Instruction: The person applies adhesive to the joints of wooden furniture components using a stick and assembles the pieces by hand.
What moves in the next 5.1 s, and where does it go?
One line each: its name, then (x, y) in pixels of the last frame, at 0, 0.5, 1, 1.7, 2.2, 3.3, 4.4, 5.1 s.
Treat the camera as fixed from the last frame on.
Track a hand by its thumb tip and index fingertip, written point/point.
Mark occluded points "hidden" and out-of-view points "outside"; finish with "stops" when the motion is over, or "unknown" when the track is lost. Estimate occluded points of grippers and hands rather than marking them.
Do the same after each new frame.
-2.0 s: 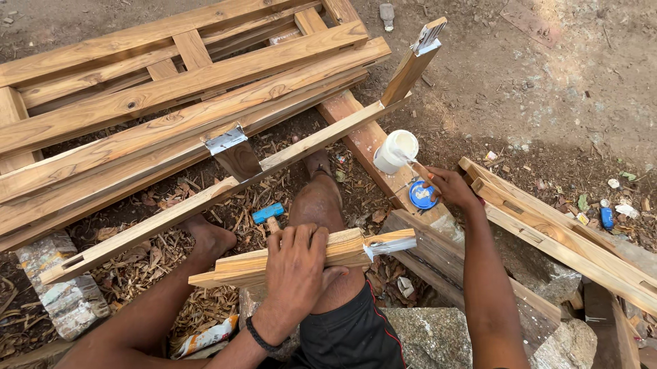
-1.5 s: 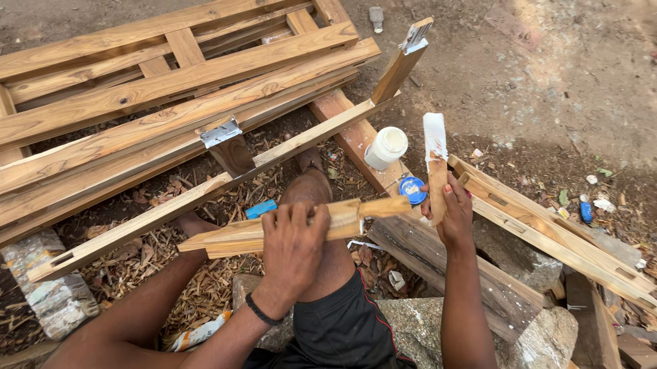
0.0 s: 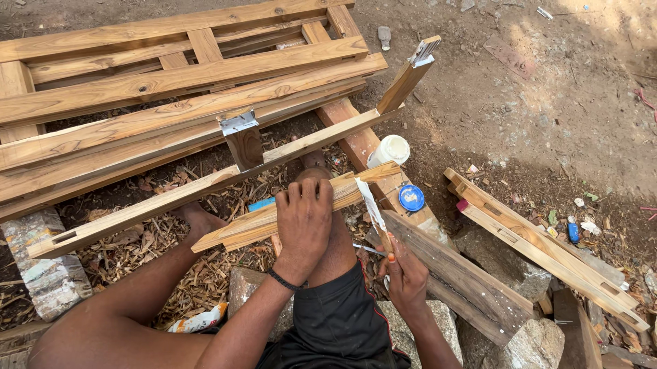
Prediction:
short wooden rail with tenons: (299, 206) (297, 207) (291, 209) (291, 211) (293, 212) (288, 212) (293, 207) (291, 193)
flat wooden glue stick: (377, 219) (381, 212) (411, 204) (388, 212) (386, 204) (413, 196) (446, 194) (383, 190)
left hand: (321, 198)/(321, 185) (323, 202)/(323, 184) (327, 199)/(325, 182) (325, 199)/(323, 182) (328, 199)/(325, 184) (336, 198)/(333, 186) (331, 193)/(329, 184) (342, 190)/(320, 159)
right hand: (390, 253)/(389, 232) (396, 244)/(393, 225) (406, 239)/(415, 223) (389, 246)/(397, 231) (388, 235)/(396, 221) (412, 226)/(421, 212) (435, 225)/(448, 212) (382, 212)/(390, 200)

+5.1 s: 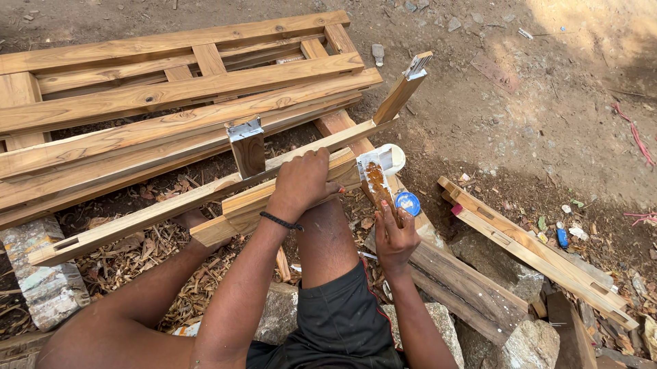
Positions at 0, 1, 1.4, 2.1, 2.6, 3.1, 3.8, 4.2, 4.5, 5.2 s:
short wooden rail with tenons: (293, 195) (301, 226) (304, 228) (300, 232) stops
flat wooden glue stick: (380, 192) (447, 205) (396, 216) (390, 217) (394, 212) (407, 209) (397, 198) (419, 192) (396, 223) (425, 219)
left hand: (341, 191)/(320, 162) (340, 230)/(339, 193) (345, 236)/(326, 188) (336, 236)/(325, 191) (335, 231)/(327, 191) (335, 226)/(330, 190) (343, 228)/(340, 191) (340, 236)/(335, 195) (337, 223)/(333, 190) (333, 228)/(326, 191)
right hand: (379, 213)/(386, 201) (447, 238)/(447, 216) (412, 251)/(407, 230) (410, 251)/(401, 237) (408, 247)/(402, 234) (419, 243)/(424, 228) (404, 230)/(409, 218) (423, 230)/(431, 210) (406, 258)/(413, 241) (421, 252)/(429, 236)

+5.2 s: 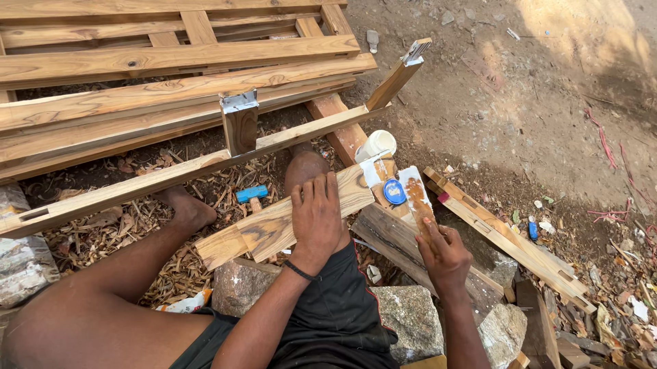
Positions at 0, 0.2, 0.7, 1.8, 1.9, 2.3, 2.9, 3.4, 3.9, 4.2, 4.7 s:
flat wooden glue stick: (421, 206) (392, 198) (388, 198) (430, 195) (408, 196) (399, 191) (427, 195) (414, 194) (418, 194) (413, 190) (433, 190)
right hand: (415, 238)/(425, 222) (396, 235)/(403, 217) (391, 228)/(396, 211) (419, 225)/(431, 209) (404, 229)/(413, 213) (399, 221)/(407, 206) (422, 220)/(433, 207) (412, 223)/(422, 209) (417, 224)/(427, 207) (416, 220)/(424, 208) (425, 217)/(437, 203)

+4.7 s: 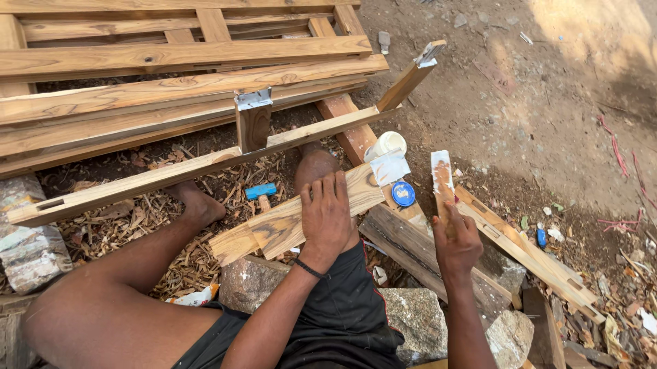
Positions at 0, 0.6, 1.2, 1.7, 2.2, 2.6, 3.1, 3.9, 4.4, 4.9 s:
short wooden rail with tenons: (310, 212) (310, 211) (312, 211) (310, 213) (311, 214) (313, 212) (308, 215) (328, 203) (338, 204) (332, 210)
flat wooden glue stick: (443, 191) (427, 193) (432, 196) (408, 202) (398, 205) (419, 207) (424, 189) (428, 167) (423, 151) (406, 145)
left hand: (345, 211)/(338, 169) (344, 205)/(338, 171) (346, 209)/(339, 172) (345, 206)/(339, 172) (348, 212)/(342, 173) (345, 205)/(340, 172) (345, 205)/(339, 172) (355, 218)/(335, 172) (367, 227)/(340, 177) (373, 232)/(330, 179)
right hand: (435, 218)/(447, 203) (427, 225)/(437, 211) (429, 225)/(440, 209) (410, 228)/(419, 214) (398, 232)/(410, 219) (416, 238)/(429, 225) (420, 218)/(432, 203) (431, 192)/(436, 178) (432, 168)/(430, 160) (415, 147)/(416, 156)

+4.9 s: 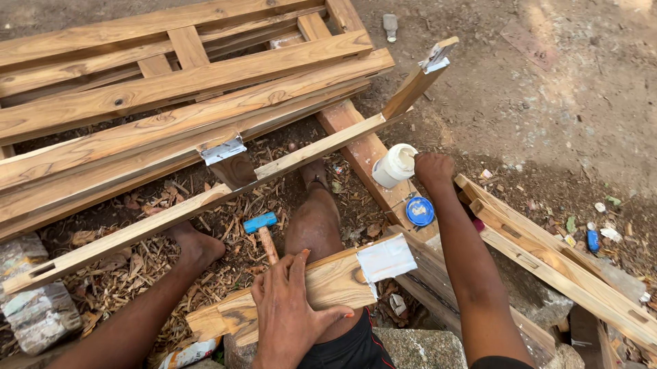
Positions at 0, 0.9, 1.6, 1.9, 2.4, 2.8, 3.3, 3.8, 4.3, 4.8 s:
short wooden rail with tenons: (305, 291) (309, 297) (134, 310) (95, 343) (279, 260) (276, 272) (281, 263) (284, 253) stops
flat wooden glue stick: (412, 156) (418, 178) (428, 198) (472, 193) (363, 196) (359, 185) (367, 181) (409, 259) (380, 261) (384, 260)
left hand: (354, 315)/(302, 249) (346, 326)/(307, 271) (169, 336)/(158, 308) outside/(101, 332) (267, 277)/(264, 249) (319, 334)/(308, 310) (304, 294)/(281, 228) (302, 285)/(273, 225) (297, 281)/(272, 226) (299, 280)/(269, 225)
right hand: (423, 158)/(425, 166) (428, 188)/(423, 183) (438, 216)/(427, 199) (473, 239)/(461, 213) (372, 233)/(365, 200) (367, 223)/(361, 186) (372, 221)/(363, 185) (425, 293)/(419, 263) (399, 299)/(392, 281) (402, 302)/(396, 279)

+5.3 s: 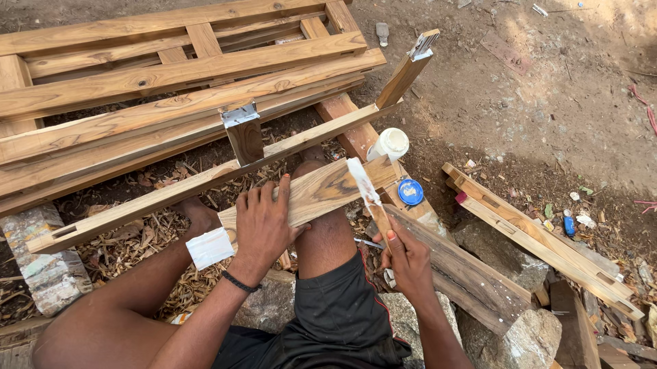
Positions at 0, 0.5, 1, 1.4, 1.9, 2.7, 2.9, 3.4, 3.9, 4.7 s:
flat wooden glue stick: (372, 201) (398, 189) (386, 188) (391, 197) (385, 217) (366, 215) (380, 212) (410, 210) (433, 197) (374, 200)
left hand: (304, 228)/(284, 175) (319, 229)/(280, 179) (315, 229)/(272, 181) (309, 238)/(277, 191) (292, 222)/(277, 209) (281, 211)/(280, 207) (281, 212)/(281, 209) (300, 223)/(281, 198) (300, 212)/(286, 179) (318, 190)/(282, 178)
right hand: (391, 233)/(387, 214) (415, 219)/(406, 197) (401, 214)/(397, 196) (404, 227)/(401, 207) (401, 254)/(398, 232) (383, 255)/(381, 234) (397, 251)/(395, 230) (416, 249)/(417, 229) (415, 231)/(433, 215) (374, 232)/(382, 212)

